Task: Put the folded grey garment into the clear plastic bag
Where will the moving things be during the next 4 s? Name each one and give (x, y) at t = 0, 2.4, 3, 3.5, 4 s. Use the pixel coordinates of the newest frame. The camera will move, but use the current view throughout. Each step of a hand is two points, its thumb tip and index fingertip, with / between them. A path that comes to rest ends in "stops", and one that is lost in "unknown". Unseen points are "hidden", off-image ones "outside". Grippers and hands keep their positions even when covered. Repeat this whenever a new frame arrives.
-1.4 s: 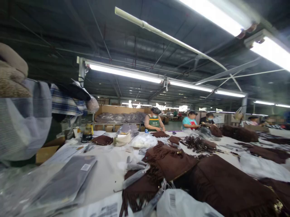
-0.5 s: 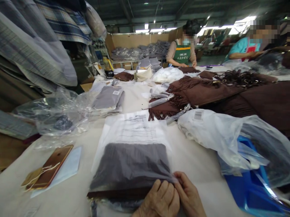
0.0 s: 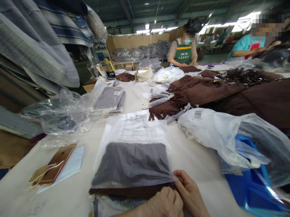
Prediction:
folded dark grey garment: (133, 169) (131, 163) (136, 149) (134, 138) (129, 139)
clear plastic bag: (134, 163) (130, 158) (133, 152) (135, 146) (129, 148)
left hand: (179, 203)/(176, 203) (88, 177)/(95, 174) (88, 190)/(96, 184) unknown
right hand: (172, 176)/(172, 178) (137, 174)/(123, 166) (134, 154)/(129, 148) (131, 142)/(127, 139) (136, 143)/(133, 134)

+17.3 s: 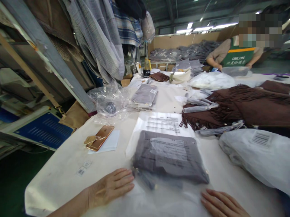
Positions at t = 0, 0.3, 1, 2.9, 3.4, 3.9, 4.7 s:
folded dark grey garment: (169, 157) (169, 157) (167, 155) hidden (162, 153) (165, 156) (166, 155)
clear plastic bag: (168, 169) (168, 162) (166, 159) hidden (162, 155) (165, 158) (166, 157)
left hand: (122, 190)/(133, 187) (130, 156)/(130, 164) (129, 150)/(127, 153) unknown

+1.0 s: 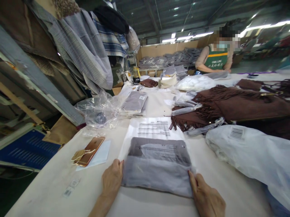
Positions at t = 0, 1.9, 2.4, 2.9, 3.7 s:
folded dark grey garment: (158, 162) hidden (152, 161) (155, 163) (156, 162)
clear plastic bag: (158, 166) hidden (153, 163) (155, 165) (157, 164)

